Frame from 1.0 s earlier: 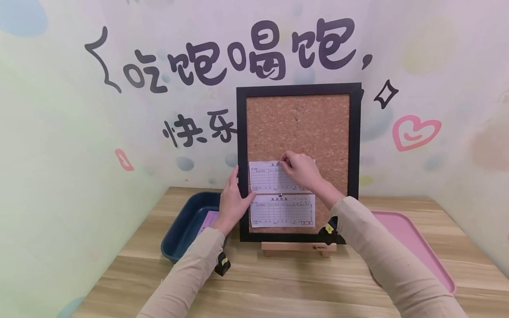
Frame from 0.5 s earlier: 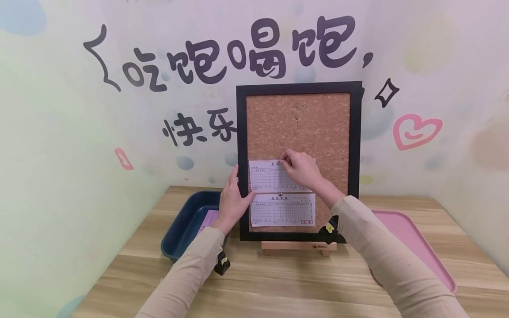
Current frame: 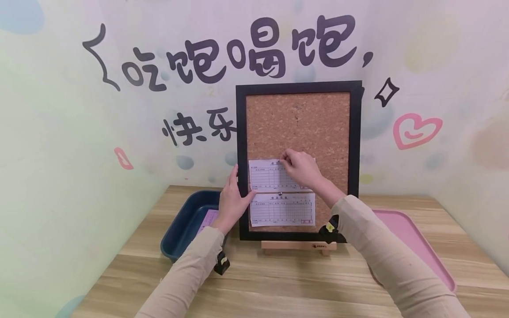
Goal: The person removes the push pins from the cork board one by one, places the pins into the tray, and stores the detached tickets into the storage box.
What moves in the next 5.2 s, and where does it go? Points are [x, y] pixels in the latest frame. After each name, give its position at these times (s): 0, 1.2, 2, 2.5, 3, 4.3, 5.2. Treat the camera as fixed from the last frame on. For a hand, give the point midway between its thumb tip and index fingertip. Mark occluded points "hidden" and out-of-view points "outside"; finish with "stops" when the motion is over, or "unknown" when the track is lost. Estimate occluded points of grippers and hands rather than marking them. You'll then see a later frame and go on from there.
right hand: [280, 162] [292, 170] [300, 178] [300, 178] [299, 178] [299, 178] [310, 185]

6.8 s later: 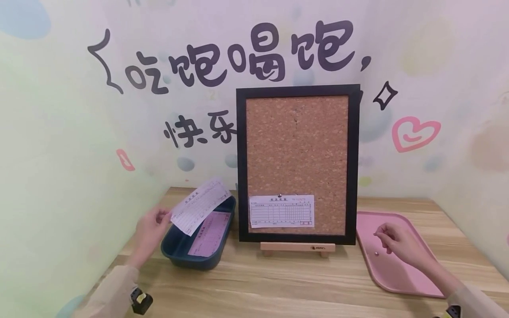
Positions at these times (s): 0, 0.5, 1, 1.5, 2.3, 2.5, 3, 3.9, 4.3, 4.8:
white paper ticket: [200, 206] [200, 210] [204, 220] [208, 223] [210, 228] [211, 231] stops
left hand: [170, 213] [174, 223] [183, 231] [188, 234] [192, 234] [193, 231] [219, 220] [243, 206] stops
right hand: [374, 235] [382, 243] [378, 257] [377, 256] [377, 257] [378, 257] [379, 252] [360, 219] [341, 212] [320, 203]

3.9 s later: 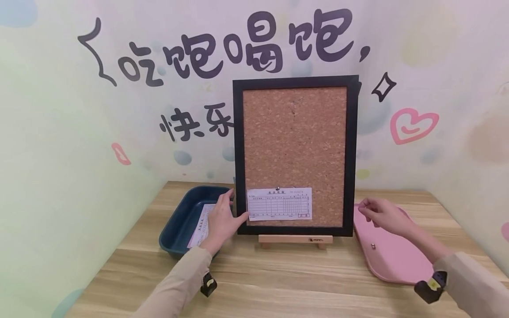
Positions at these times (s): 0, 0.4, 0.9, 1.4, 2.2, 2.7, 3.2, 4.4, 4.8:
right hand: [358, 212] [339, 205] [318, 196] [298, 192] [281, 191] stops

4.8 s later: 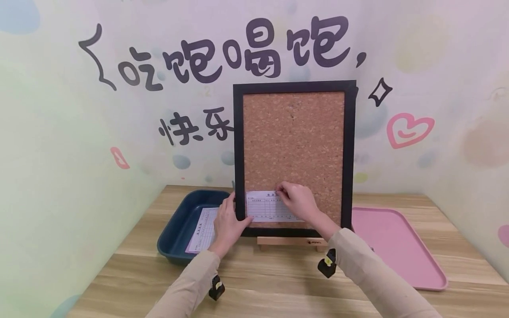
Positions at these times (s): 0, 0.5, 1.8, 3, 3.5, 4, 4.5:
white paper ticket: [278, 206] [278, 206] [278, 206] [278, 206] [278, 206] [273, 202] [250, 192]
left hand: [243, 204] [243, 204] [242, 197] [253, 197] [251, 197] [243, 195] [219, 192]
right hand: [276, 192] [277, 193] [294, 205] [293, 205] [293, 206] [302, 207] [331, 201]

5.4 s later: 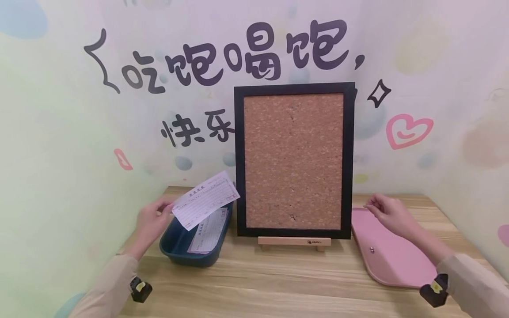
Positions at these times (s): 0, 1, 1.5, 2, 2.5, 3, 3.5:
white paper ticket: [205, 201] [202, 215] [201, 218] [201, 216] [208, 223] [210, 227] [210, 229]
small metal push pin: hidden [376, 232] [375, 248] stops
left hand: [173, 204] [175, 223] [176, 229] [179, 228] [188, 230] [191, 235] [192, 236]
right hand: [365, 206] [376, 233] [377, 248] [375, 251] unknown

